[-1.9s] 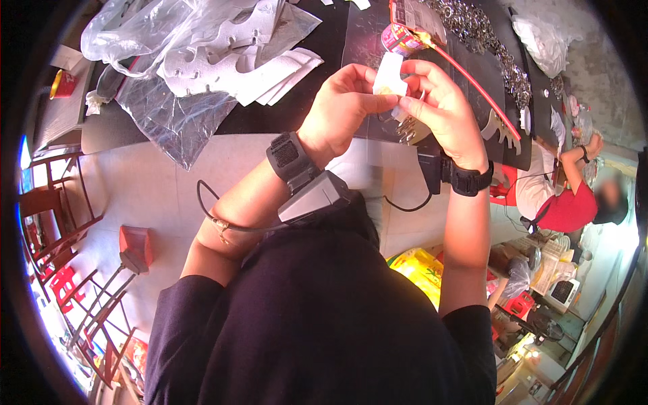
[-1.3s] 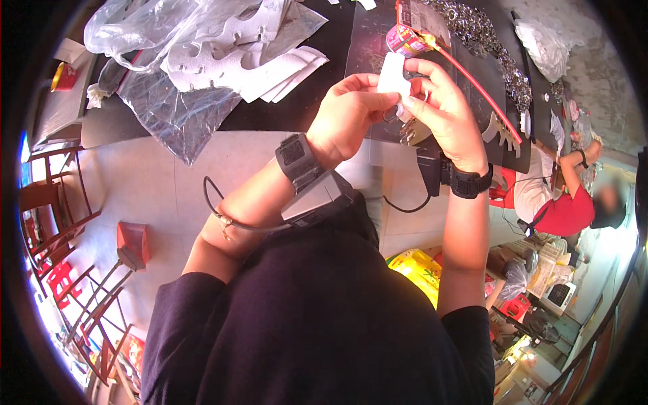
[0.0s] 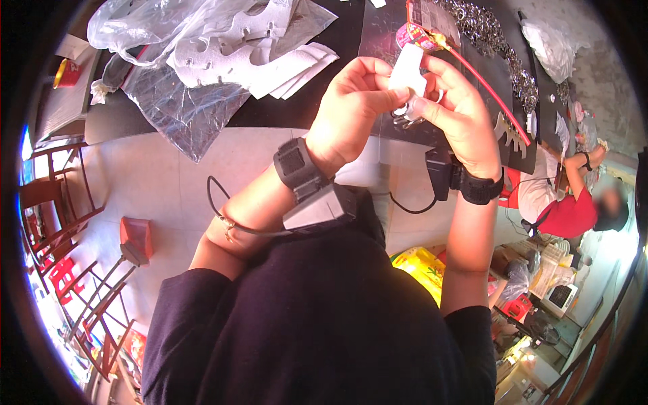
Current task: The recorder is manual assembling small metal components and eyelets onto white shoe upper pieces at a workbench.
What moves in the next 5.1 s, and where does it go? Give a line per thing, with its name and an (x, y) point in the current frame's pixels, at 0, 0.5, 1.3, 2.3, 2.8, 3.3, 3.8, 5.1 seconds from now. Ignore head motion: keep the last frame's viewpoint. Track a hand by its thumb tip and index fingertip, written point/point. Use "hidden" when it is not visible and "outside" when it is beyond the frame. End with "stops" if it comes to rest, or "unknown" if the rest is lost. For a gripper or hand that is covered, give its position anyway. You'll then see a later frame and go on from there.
white shoe upper piece with metal rings: (408, 81) (413, 85) (401, 80) (407, 77) (407, 74) (402, 71) (399, 67) (420, 74)
left hand: (400, 87)/(388, 70) (408, 104)/(397, 76) (397, 84)/(386, 68) (400, 85)/(391, 66) (391, 81)/(386, 64) (399, 82)/(386, 63) (395, 78)/(386, 64) (406, 95)/(395, 66)
right hand: (413, 100)/(412, 61) (418, 95)/(418, 63) (416, 92)/(408, 61) (416, 89)/(413, 57) (412, 85)/(413, 55) (408, 83)/(410, 53) (402, 86)/(404, 56) (428, 68)/(425, 47)

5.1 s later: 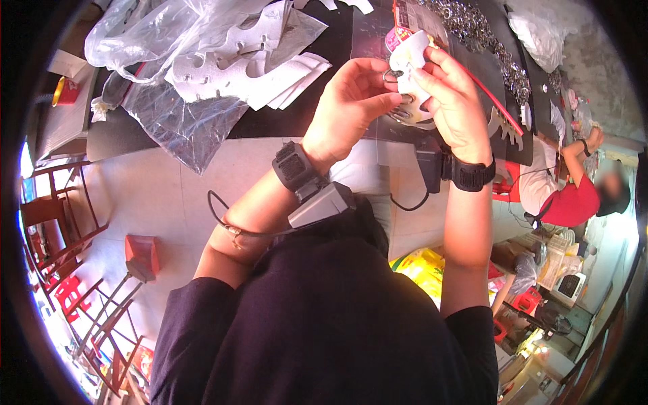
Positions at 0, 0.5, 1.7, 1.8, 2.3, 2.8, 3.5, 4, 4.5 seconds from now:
white shoe upper piece with metal rings: (411, 75) (410, 120) (425, 138) (425, 138) (421, 144) (414, 143) (410, 143) stops
left hand: (398, 97)/(386, 69) (388, 117)/(413, 98) (415, 130)/(428, 122) (415, 130)/(428, 122) (409, 134)/(421, 126) (405, 131)/(414, 124) (398, 128)/(403, 122) (395, 128)/(406, 121) (393, 127)/(400, 119)
right hand: (418, 69)/(414, 48) (457, 121)/(452, 85) (433, 130)/(433, 119) (434, 131)/(433, 119) (430, 127)/(425, 119) (424, 125)/(419, 117) (417, 120)/(413, 115) stops

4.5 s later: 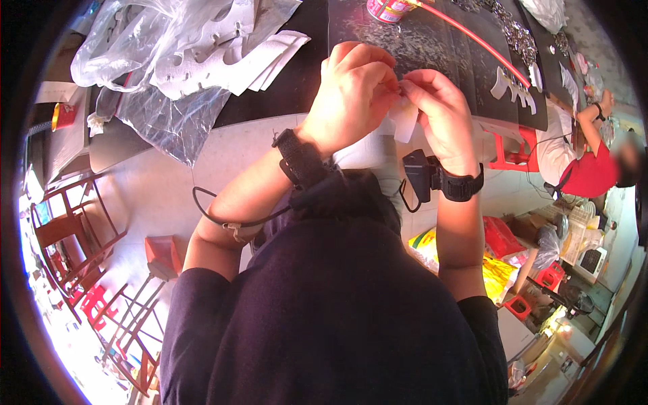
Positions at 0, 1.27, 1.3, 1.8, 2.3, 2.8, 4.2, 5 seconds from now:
white shoe upper piece with metal rings: (401, 109) (394, 111) (394, 111) (383, 81) (367, 81) (359, 80) (350, 85) (385, 105)
left hand: (385, 94)/(390, 83) (383, 91)/(385, 83) (383, 91)/(385, 83) (354, 77)/(349, 54) (374, 130)/(369, 108) (390, 108)/(383, 80) (381, 113)/(374, 104) (414, 145)/(416, 125)
right hand: (407, 84)/(403, 79) (395, 99)/(396, 69) (395, 100)/(396, 68) (411, 96)/(413, 61) (396, 88)/(391, 53) (388, 87)/(380, 57) (376, 96)/(373, 59) (425, 133)/(430, 88)

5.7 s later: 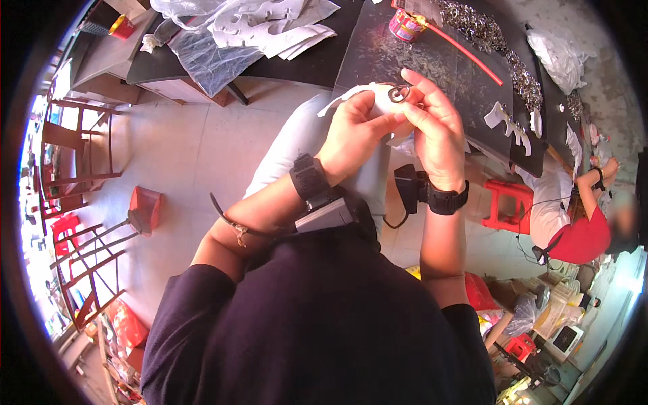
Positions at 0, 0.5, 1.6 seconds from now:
left hand: (401, 118)/(400, 98) (385, 120)/(392, 99) (406, 110)/(407, 96)
right hand: (406, 104)/(405, 73) (389, 109)/(397, 78) (418, 100)/(417, 72)

